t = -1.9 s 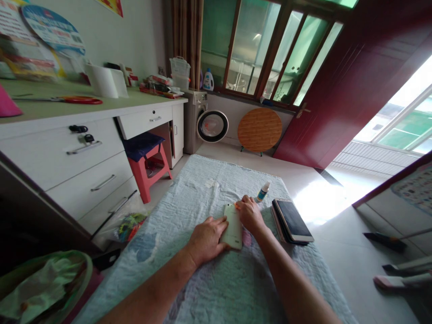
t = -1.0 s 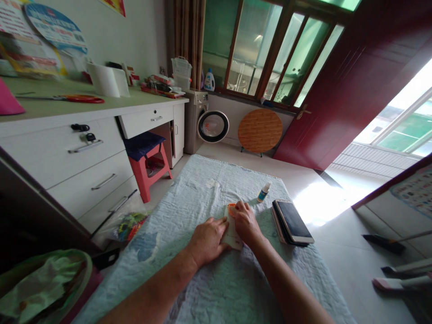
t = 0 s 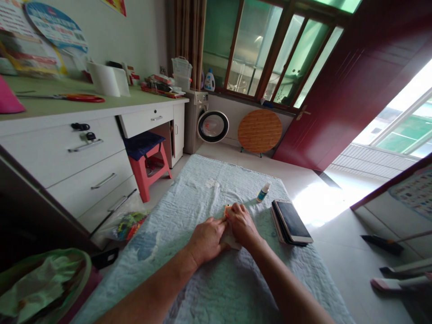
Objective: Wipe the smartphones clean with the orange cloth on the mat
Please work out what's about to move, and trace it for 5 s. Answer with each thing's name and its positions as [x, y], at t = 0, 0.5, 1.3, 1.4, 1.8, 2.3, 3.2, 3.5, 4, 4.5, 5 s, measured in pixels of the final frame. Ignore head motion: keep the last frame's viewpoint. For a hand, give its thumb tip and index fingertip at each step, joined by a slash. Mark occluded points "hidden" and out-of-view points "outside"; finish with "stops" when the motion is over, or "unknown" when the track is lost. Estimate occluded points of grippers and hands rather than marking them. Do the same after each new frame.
small orange cloth: [228, 211] [228, 208] [228, 206] [229, 205] [236, 207] [228, 206] [238, 233] [237, 233] [231, 210] [234, 208] [233, 238]
left hand: [229, 246]/[232, 226] [230, 246]/[231, 230] [231, 247]/[229, 235] stops
right hand: [228, 217]/[227, 219] [228, 214]/[225, 215] [230, 206]/[224, 207] [232, 207]/[226, 207] [238, 207]/[235, 210] [231, 206]/[226, 207] [240, 236]/[236, 236] [240, 235]/[236, 237] [233, 210]/[229, 211] [236, 209]/[231, 209] [234, 240]/[231, 248]

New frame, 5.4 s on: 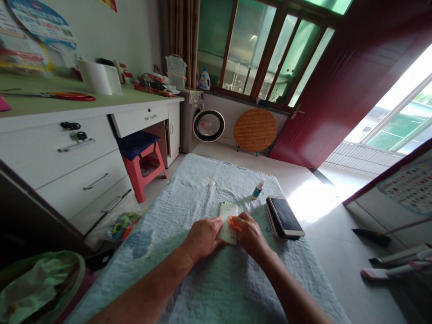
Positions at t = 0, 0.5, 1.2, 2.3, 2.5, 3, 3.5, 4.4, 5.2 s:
small orange cloth: [232, 222] [231, 225] [221, 238] [218, 235] [229, 241] [230, 212] [232, 227] [225, 220] [215, 232]
left hand: [225, 241]/[225, 229] [223, 239]/[225, 230] [218, 230]/[224, 229] [216, 232]/[225, 229] [214, 232]/[224, 227] [219, 240]/[225, 229] [219, 239]/[225, 225] [215, 234]/[222, 207] [220, 238]/[219, 200]
right hand: [233, 224]/[232, 230] [233, 227]/[229, 232] [222, 243]/[221, 251] [219, 239]/[218, 242] [232, 242]/[229, 248] [232, 211]/[229, 215] [233, 228]/[229, 231] [225, 219]/[224, 226] [217, 239]/[214, 242]

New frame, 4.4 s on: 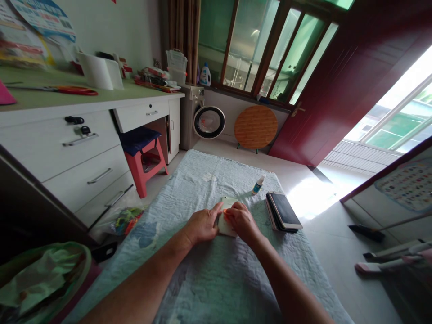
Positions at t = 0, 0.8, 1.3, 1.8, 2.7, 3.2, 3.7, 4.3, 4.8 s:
small orange cloth: [227, 214] [217, 225] [220, 204] [219, 218] [233, 217] [231, 220] [230, 199] [236, 212] [235, 232]
left hand: [217, 227]/[224, 202] [222, 231]/[221, 194] [223, 232]/[221, 195] [224, 229]/[221, 196] [226, 234]/[227, 211] stops
right hand: [227, 213]/[226, 219] [219, 231]/[216, 235] [220, 204]/[218, 206] [220, 225]/[221, 229] [235, 216]/[231, 221] [232, 221]/[230, 226] [233, 199]/[228, 201] [237, 212]/[235, 214] [236, 232]/[234, 239]

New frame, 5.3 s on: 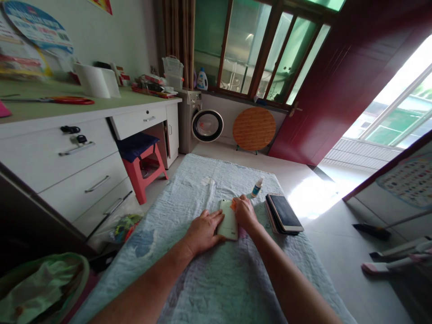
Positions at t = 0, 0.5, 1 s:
small orange cloth: [234, 205] [219, 203] [219, 226]
left hand: [225, 240]/[225, 216] [228, 239]/[227, 216] [222, 234]/[220, 203]
right hand: [235, 204]/[233, 208] [221, 201]/[218, 202] [217, 231]/[215, 232]

